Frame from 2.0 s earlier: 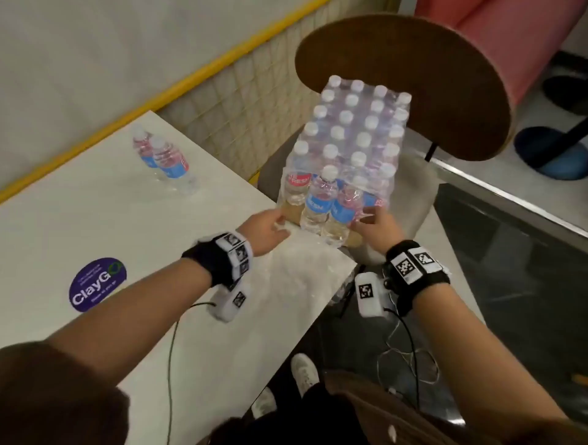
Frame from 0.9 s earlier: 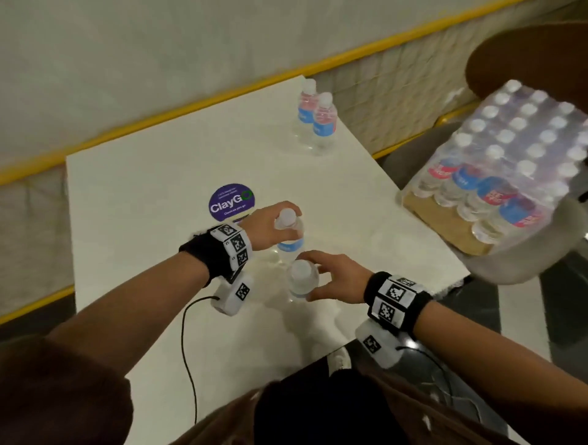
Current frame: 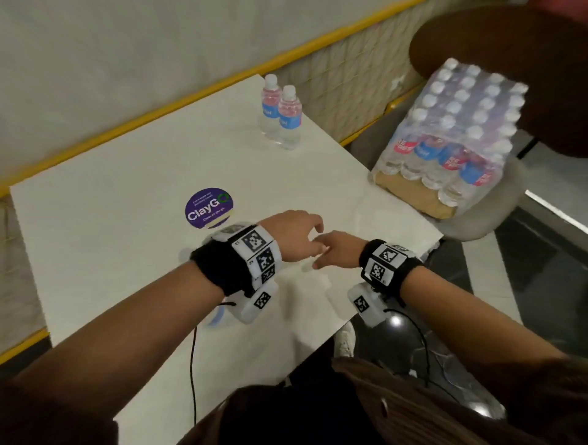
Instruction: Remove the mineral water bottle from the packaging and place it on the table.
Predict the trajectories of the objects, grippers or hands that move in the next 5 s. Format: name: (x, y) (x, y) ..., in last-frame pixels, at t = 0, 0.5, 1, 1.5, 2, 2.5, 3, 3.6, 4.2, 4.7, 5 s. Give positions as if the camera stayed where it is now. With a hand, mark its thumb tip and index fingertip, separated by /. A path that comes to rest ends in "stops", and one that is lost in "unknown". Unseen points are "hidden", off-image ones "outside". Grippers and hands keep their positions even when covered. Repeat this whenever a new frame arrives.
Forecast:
small water bottle: hidden hidden hidden (438, 170) (354, 187) (258, 229) (231, 238) stops
small water bottle: hidden hidden hidden hidden (444, 168) (296, 271) (239, 293) (320, 292) stops
small water bottle: hidden hidden hidden hidden hidden (431, 148) (431, 148) (431, 148) (426, 160) (391, 180) (329, 203)
left hand: (325, 245)/(321, 229) (420, 158)/(422, 133) (447, 169)/(442, 164) (452, 179)/(444, 167) (374, 183)/(364, 181) (268, 221)/(275, 212) (260, 219)/(259, 203) (413, 167)/(411, 137) (422, 176)/(417, 146) (410, 181)/(402, 168) (345, 205)/(341, 189)
right hand: (311, 266)/(310, 255) (441, 181)/(452, 173) (452, 168)/(475, 186) (414, 185)/(427, 170) (437, 154)/(450, 151) (301, 283)/(282, 258) (257, 302)/(236, 264) (427, 162)/(437, 154) (424, 156)/(431, 151) (418, 145)/(418, 144) (417, 130)/(426, 134)

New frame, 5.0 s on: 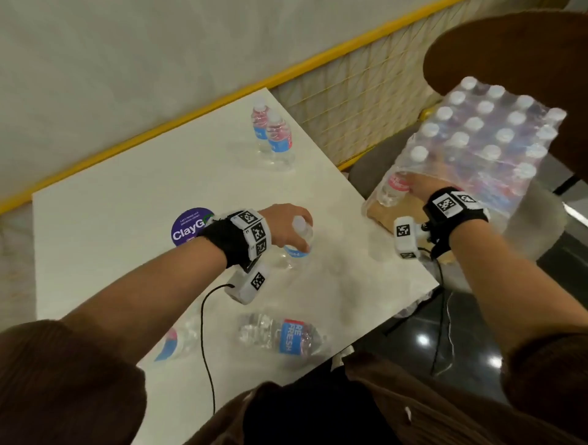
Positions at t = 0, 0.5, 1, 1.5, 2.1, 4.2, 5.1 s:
small water bottle: (283, 336) (283, 336) (283, 336) (230, 320) (182, 325) hidden hidden
small water bottle: (296, 242) (246, 247) (240, 247) (240, 247) (240, 247) hidden hidden
small water bottle: hidden (307, 249) (234, 286) (234, 286) (234, 286) hidden hidden
left hand: (309, 249)/(310, 228) (257, 249)/(251, 219) (183, 261)/(184, 234) (175, 267)/(182, 248) (185, 256)/(189, 233) (413, 210)/(418, 174) (355, 210)/(359, 192)
right hand: (401, 168)/(416, 170) (316, 253)/(312, 226) (274, 309)/(285, 273) (216, 332)/(247, 319) (179, 348)/(154, 295) (441, 182)/(447, 179) (426, 210)/(439, 206)

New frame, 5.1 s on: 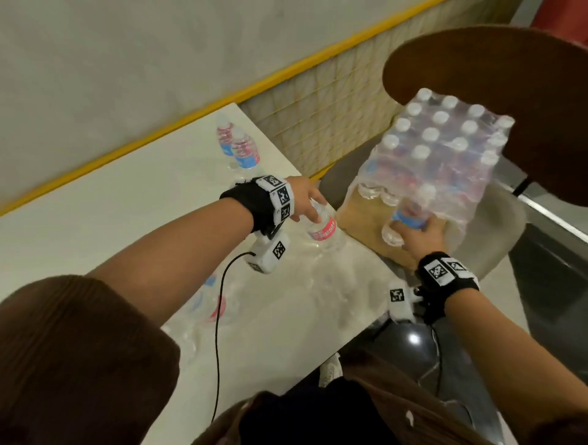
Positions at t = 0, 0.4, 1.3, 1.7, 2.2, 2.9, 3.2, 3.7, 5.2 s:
small water bottle: (322, 225) (238, 263) hidden hidden hidden hidden hidden hidden hidden
small water bottle: (410, 215) (257, 323) (189, 361) stops
small water bottle: hidden hidden hidden hidden (380, 198) (319, 236) (280, 251) (246, 318) (191, 315)
small water bottle: hidden hidden hidden hidden hidden hidden (381, 185) (270, 321) (218, 338)
left hand: (321, 224)/(326, 206) (240, 253)/(251, 233) (331, 258)/(336, 227) (369, 205)/(369, 168) (373, 215)/(375, 177) (322, 242)/(327, 218) (280, 264)/(289, 233) (233, 330)/(255, 300) (275, 249)/(289, 226)
right hand: (392, 220)/(405, 215) (264, 350)/(245, 309) (305, 314)/(301, 297) (374, 206)/(384, 203) (373, 192)/(377, 193) (376, 178)/(386, 179) (378, 180)/(398, 179) (282, 336)/(261, 302) (274, 290)/(282, 298)

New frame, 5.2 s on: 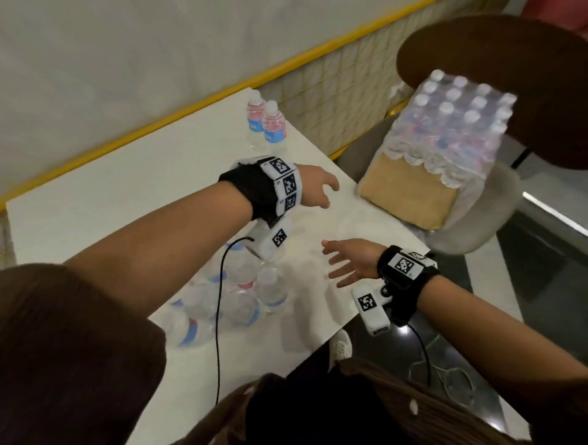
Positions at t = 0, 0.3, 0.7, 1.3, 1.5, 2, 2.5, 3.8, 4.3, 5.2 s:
small water bottle: hidden hidden hidden (409, 163) (410, 167) (392, 171) (315, 203) hidden hidden (295, 217)
small water bottle: hidden hidden hidden hidden hidden hidden (332, 269) hidden hidden (303, 271)
small water bottle: hidden hidden hidden hidden hidden hidden hidden (496, 140) (489, 136) (339, 243)
left hand: (329, 200)/(337, 182) (395, 175)/(408, 154) (405, 160)/(410, 136) (421, 167)/(416, 147) (429, 168)/(416, 150) (400, 164)/(394, 149) (325, 194)/(322, 182) (429, 154)/(439, 127) (430, 145)/(439, 121) (303, 186)/(294, 161)
right hand: (321, 242)/(323, 253) (392, 199)/(395, 197) (427, 141)/(426, 147) (427, 147)/(426, 145) (443, 155)/(447, 157) (424, 146)/(422, 153) (340, 269)/(320, 254) (438, 166)/(448, 166) (464, 156)/(466, 163) (343, 266)/(326, 234)

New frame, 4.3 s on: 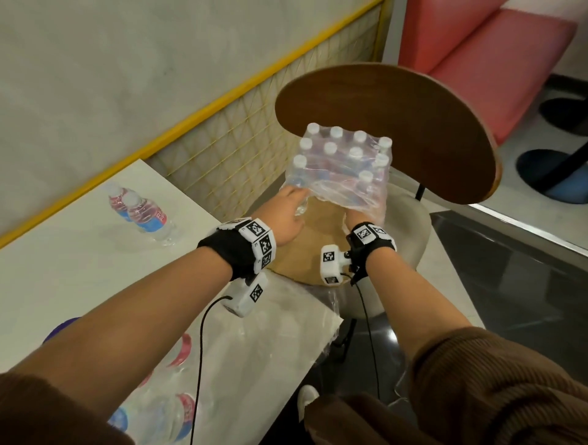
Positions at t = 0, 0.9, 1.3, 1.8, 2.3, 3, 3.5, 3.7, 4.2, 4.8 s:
small water bottle: hidden hidden (0, 438) (0, 438) outside outside outside stops
small water bottle: hidden hidden (43, 439) (43, 439) outside outside outside stops
small water bottle: hidden hidden (81, 376) (81, 376) (81, 376) (37, 376) outside stops
small water bottle: hidden hidden (97, 433) (97, 433) outside outside outside stops
small water bottle: (133, 361) (133, 361) (133, 361) (133, 361) (133, 361) (93, 347) (63, 367) stops
small water bottle: hidden (162, 338) (162, 338) (162, 338) (162, 338) (155, 347) (143, 356) stops
small water bottle: hidden (175, 412) (175, 412) (168, 419) (130, 440) (94, 431) (91, 433) (91, 433) (87, 426) (78, 425)
small water bottle: (363, 193) (200, 378) (180, 369) (146, 390) (111, 408) (100, 391) stops
left hand: (301, 219)/(307, 189) (110, 344)/(110, 299) outside outside outside outside outside outside outside outside
right hand: (348, 214)/(356, 216) (223, 393)/(202, 350) (205, 386)/(200, 345) (160, 392)/(167, 375) (135, 416)/(137, 429) (105, 443)/(153, 432) outside outside outside/(114, 415) (119, 442)/(144, 403)

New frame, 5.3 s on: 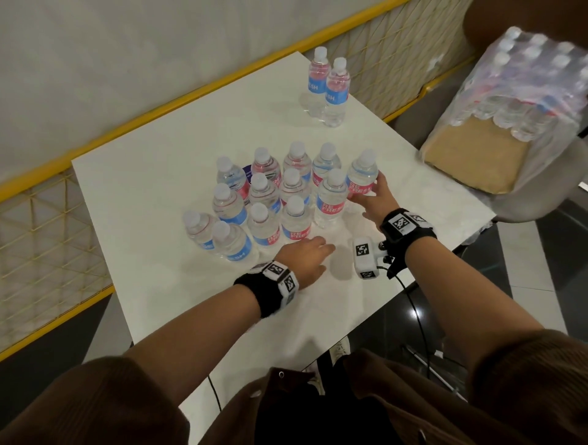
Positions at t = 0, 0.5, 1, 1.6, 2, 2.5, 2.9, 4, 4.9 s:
small water bottle: (326, 162) (326, 162) (326, 162) (319, 162) (313, 169) hidden hidden hidden hidden
small water bottle: (264, 225) (264, 225) (238, 229) (231, 230) (231, 230) hidden hidden hidden hidden
small water bottle: (361, 174) (340, 183) (321, 196) (311, 202) (311, 202) hidden hidden hidden hidden
small water bottle: (296, 220) (289, 215) (269, 231) (263, 245) (263, 245) hidden hidden hidden hidden
small water bottle: (331, 195) (315, 197) (298, 216) (292, 227) (290, 229) hidden hidden hidden hidden
small water bottle: hidden hidden hidden hidden hidden (494, 74) (494, 74) (424, 184) hidden
left hand: (324, 264)/(333, 243) (301, 258)/(311, 230) (297, 271)/(294, 257) (310, 266)/(323, 234) (341, 257)/(340, 237) (444, 154)/(460, 131) (490, 109)/(502, 80) (434, 113)/(437, 109) (475, 113)/(474, 104)
right hand: (345, 195)/(368, 170) (330, 202)/(348, 179) (312, 216)/(329, 188) (321, 185)/(328, 151) (349, 193)/(345, 169) (462, 176)/(452, 166) (491, 103)/(485, 116) (426, 186)/(418, 170) (473, 158)/(467, 145)

